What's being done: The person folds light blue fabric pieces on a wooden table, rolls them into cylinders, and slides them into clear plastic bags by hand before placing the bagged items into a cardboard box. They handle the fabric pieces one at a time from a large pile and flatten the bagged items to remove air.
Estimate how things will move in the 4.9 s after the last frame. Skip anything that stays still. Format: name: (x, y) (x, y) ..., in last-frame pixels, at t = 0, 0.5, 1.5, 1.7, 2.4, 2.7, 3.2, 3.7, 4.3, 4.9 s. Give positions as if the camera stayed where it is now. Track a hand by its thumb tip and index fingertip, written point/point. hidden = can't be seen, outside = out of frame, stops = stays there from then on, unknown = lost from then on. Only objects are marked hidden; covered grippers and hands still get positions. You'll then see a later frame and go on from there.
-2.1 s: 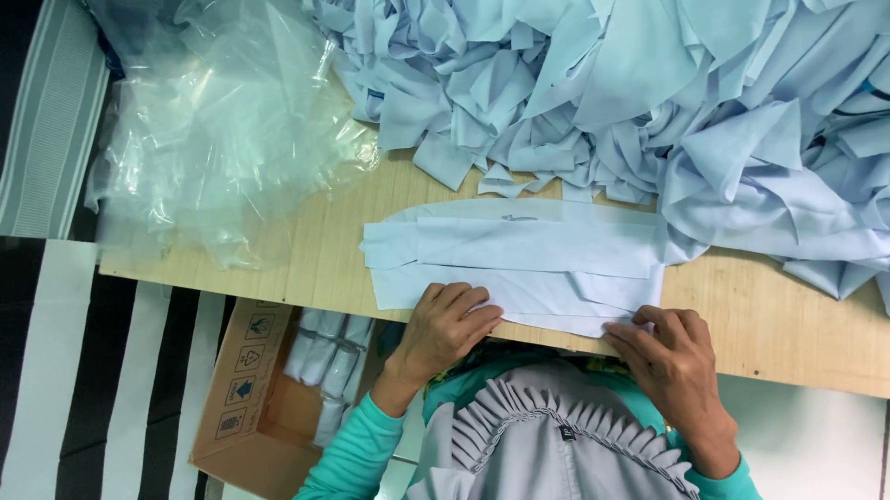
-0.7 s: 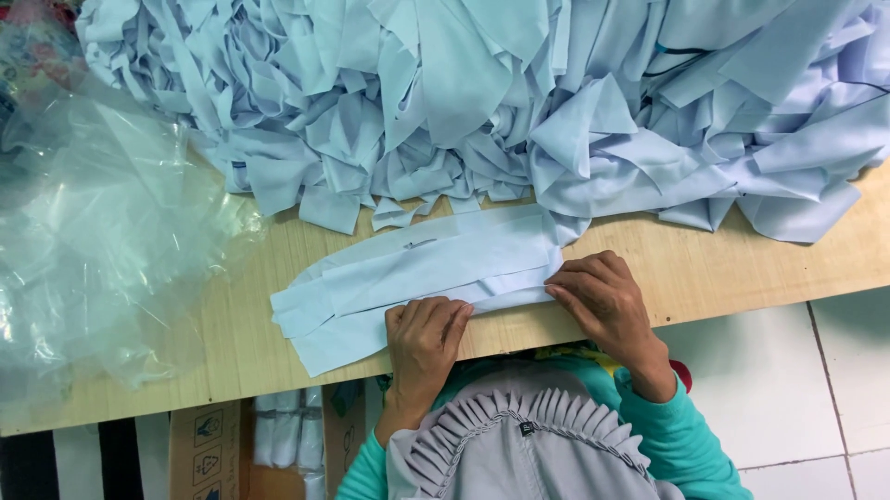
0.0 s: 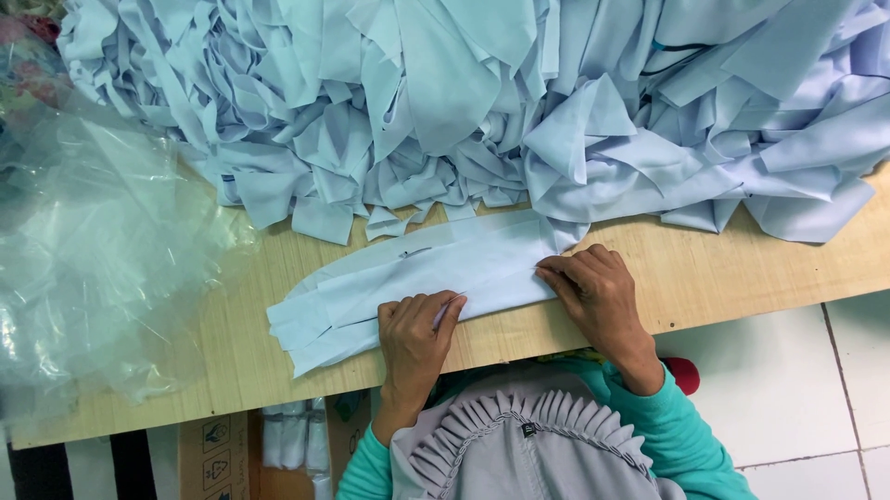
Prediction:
left hand: (464, 299)/(453, 299) (461, 299)/(451, 296) (519, 344)/(506, 295) (523, 346)/(505, 291) (519, 347)/(501, 293) (520, 346)/(500, 292) (494, 338)/(483, 302) (329, 358)/(316, 369) (316, 335)/(312, 346) (309, 346)/(310, 332)
right hand: (543, 268)/(546, 266) (545, 269)/(546, 264) (538, 262)/(541, 260) (537, 261)/(540, 259) (541, 261)/(545, 259) (531, 271)/(525, 261) (506, 288)/(498, 276) stops

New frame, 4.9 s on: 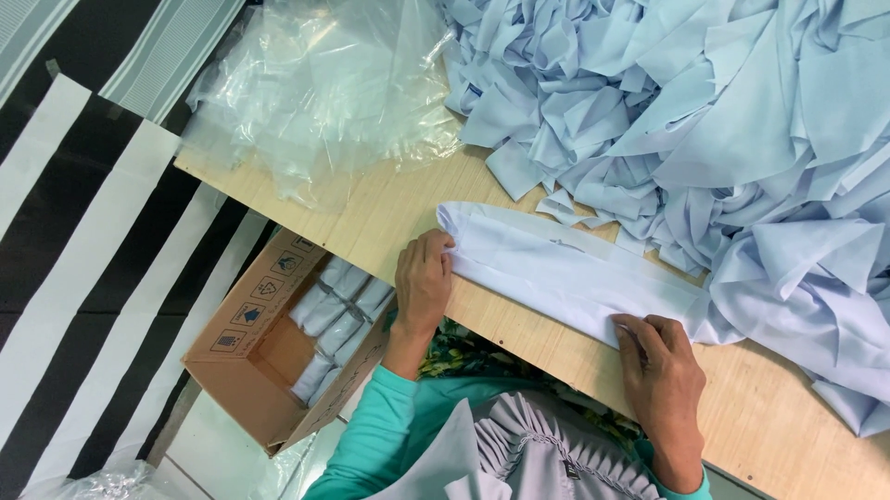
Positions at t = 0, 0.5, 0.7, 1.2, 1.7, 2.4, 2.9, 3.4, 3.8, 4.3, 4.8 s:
left hand: (434, 253)/(449, 244) (450, 250)/(462, 241) (452, 256)/(463, 243) (446, 249)/(453, 226) (459, 254)/(465, 243) (466, 251)/(457, 234) (464, 247)/(487, 227) (464, 259)/(494, 240) (473, 266)/(491, 225) (485, 284)/(476, 228) (478, 276)/(483, 253)

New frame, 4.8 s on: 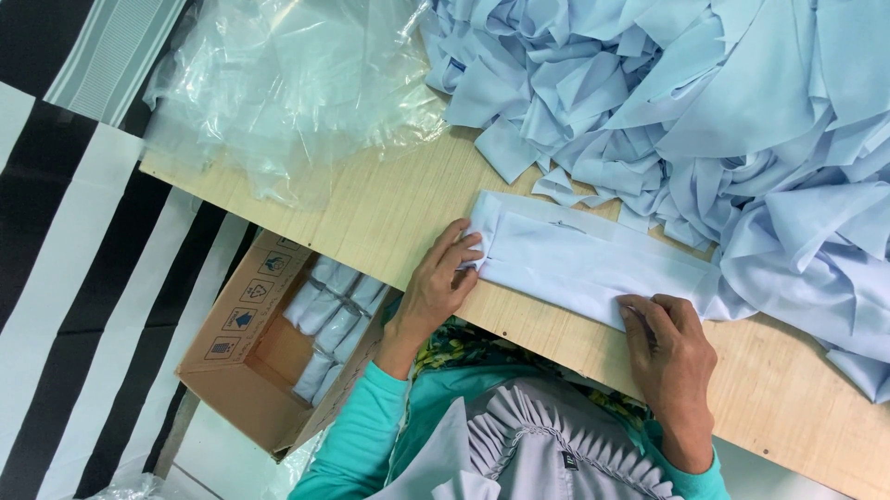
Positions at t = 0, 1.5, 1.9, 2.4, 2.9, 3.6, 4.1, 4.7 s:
light blue folded fabric piece: (587, 260) (591, 263) (593, 263) (593, 263) (601, 264) (602, 268) stops
left hand: (475, 268)/(478, 243) (480, 250)/(490, 241) (490, 253)/(494, 234) (491, 251)/(493, 238) (505, 249)/(523, 238) (510, 253)/(527, 234) (505, 283)/(518, 240) (508, 268)/(531, 233)

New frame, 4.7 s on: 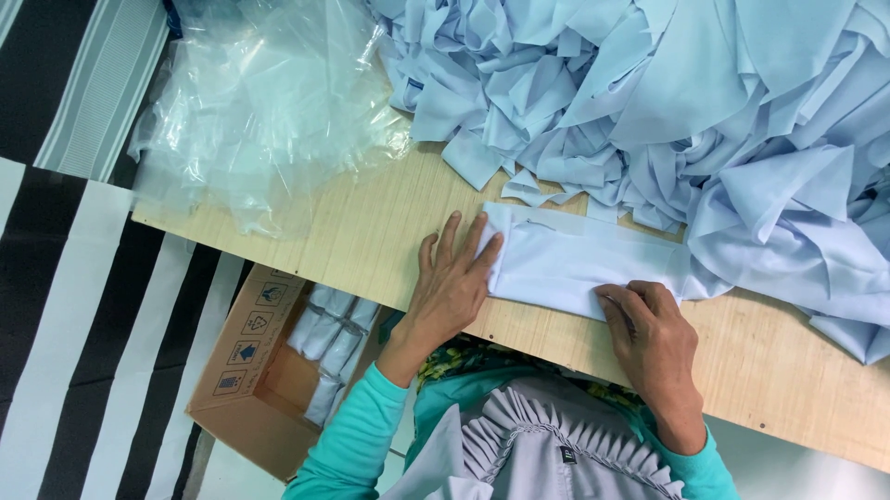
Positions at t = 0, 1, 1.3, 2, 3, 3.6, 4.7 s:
light blue folded fabric piece: (580, 261) (590, 263) (590, 265) (593, 265) (598, 266) stops
left hand: (485, 272)/(502, 235) (495, 267)/(503, 229) (502, 269)/(509, 227) (527, 258)/(514, 231) (522, 277)/(531, 248) (539, 278)/(557, 239) (538, 275)/(554, 256)
right hand: (609, 300)/(605, 290) (610, 300)/(604, 291) (610, 300)/(604, 291) (611, 301)/(605, 292) (610, 299)/(606, 291) (608, 300)/(602, 289) (610, 309)/(566, 270)

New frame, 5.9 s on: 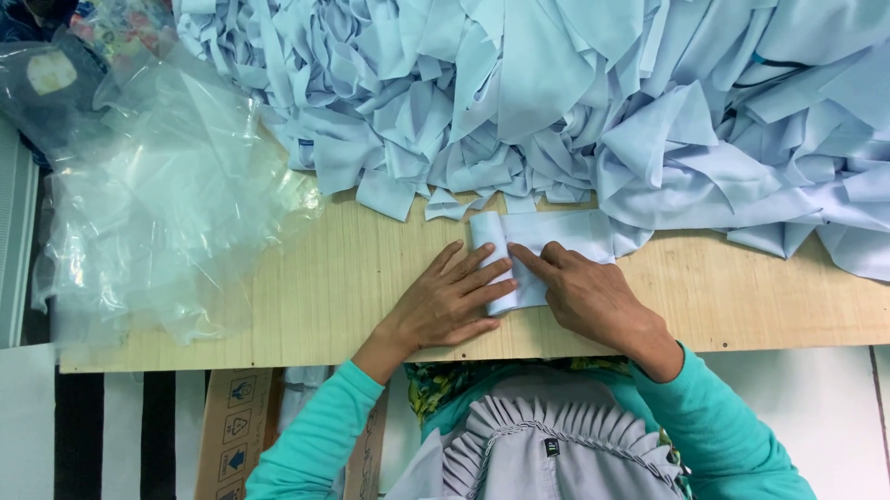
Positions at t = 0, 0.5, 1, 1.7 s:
light blue folded fabric piece: (542, 258) (545, 253) (534, 294) (552, 284)
left hand: (500, 321)/(520, 284) (497, 285)/(517, 279) (545, 339)/(547, 338) (566, 336)/(569, 318)
right hand: (560, 284)/(519, 249) (566, 282)/(523, 248) (588, 277)/(561, 229) (575, 348)/(587, 297)

